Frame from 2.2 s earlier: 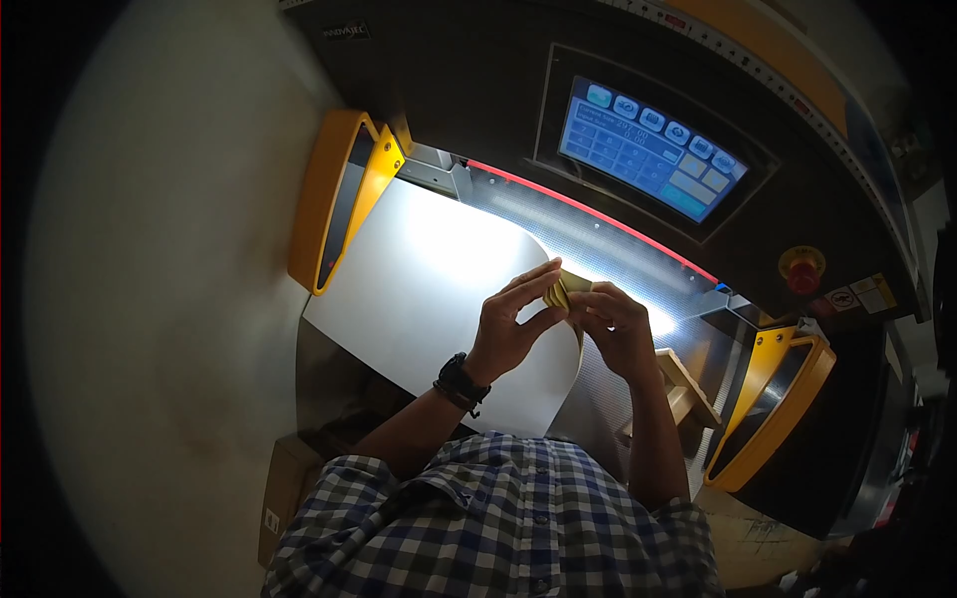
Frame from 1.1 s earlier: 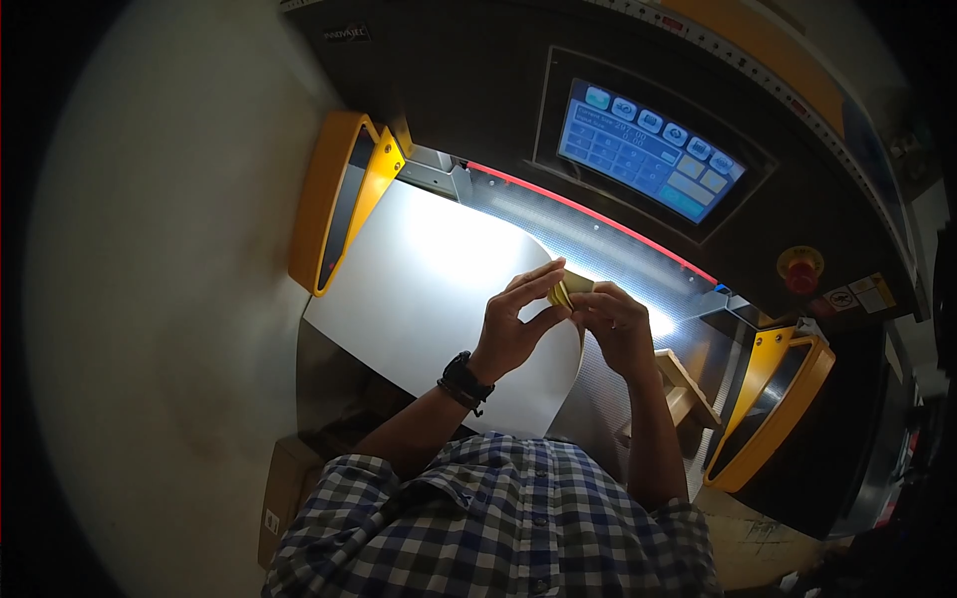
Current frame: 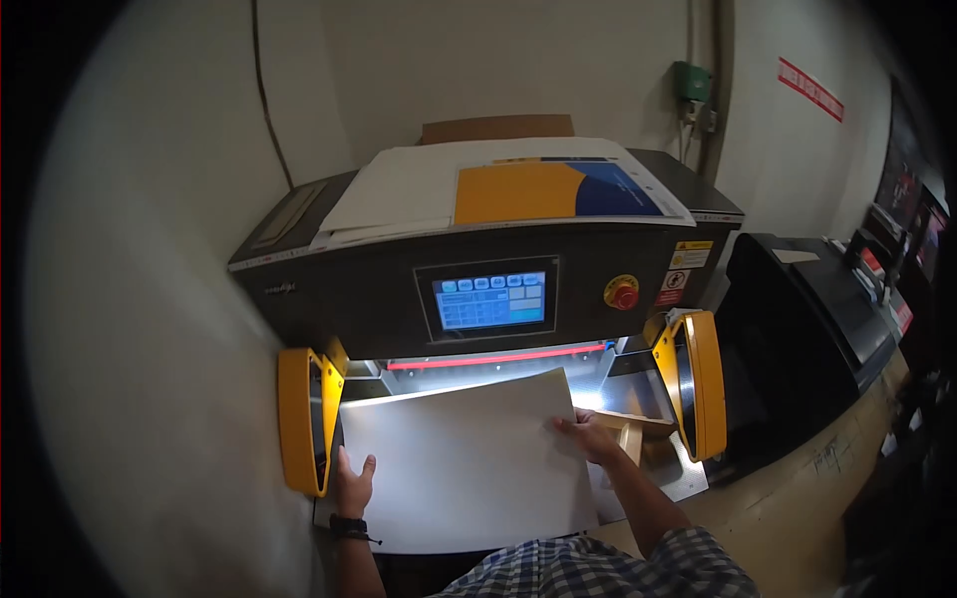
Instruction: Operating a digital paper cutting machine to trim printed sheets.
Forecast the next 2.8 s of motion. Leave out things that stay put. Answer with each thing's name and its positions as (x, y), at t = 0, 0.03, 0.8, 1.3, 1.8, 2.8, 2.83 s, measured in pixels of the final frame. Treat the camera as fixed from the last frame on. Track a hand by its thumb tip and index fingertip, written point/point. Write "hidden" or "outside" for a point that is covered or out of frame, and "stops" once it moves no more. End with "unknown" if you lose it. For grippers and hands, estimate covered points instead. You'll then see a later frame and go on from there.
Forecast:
stack of large white paper sheets: (465, 466) (468, 467) (496, 444) (489, 465) (493, 463) (497, 512) (505, 508)
left hand: (372, 456)/(340, 444) (373, 455)/(343, 442) (353, 460)/(345, 437) (377, 449)/(375, 439) (392, 438)/(367, 416) (495, 566)/(452, 544) (512, 561)/(461, 536)
right hand: (556, 421)/(548, 424) (561, 421)/(553, 424) (624, 469)/(631, 442) (642, 451)/(640, 435) (613, 422)/(612, 418) (524, 483)/(512, 468) (513, 488)/(502, 472)

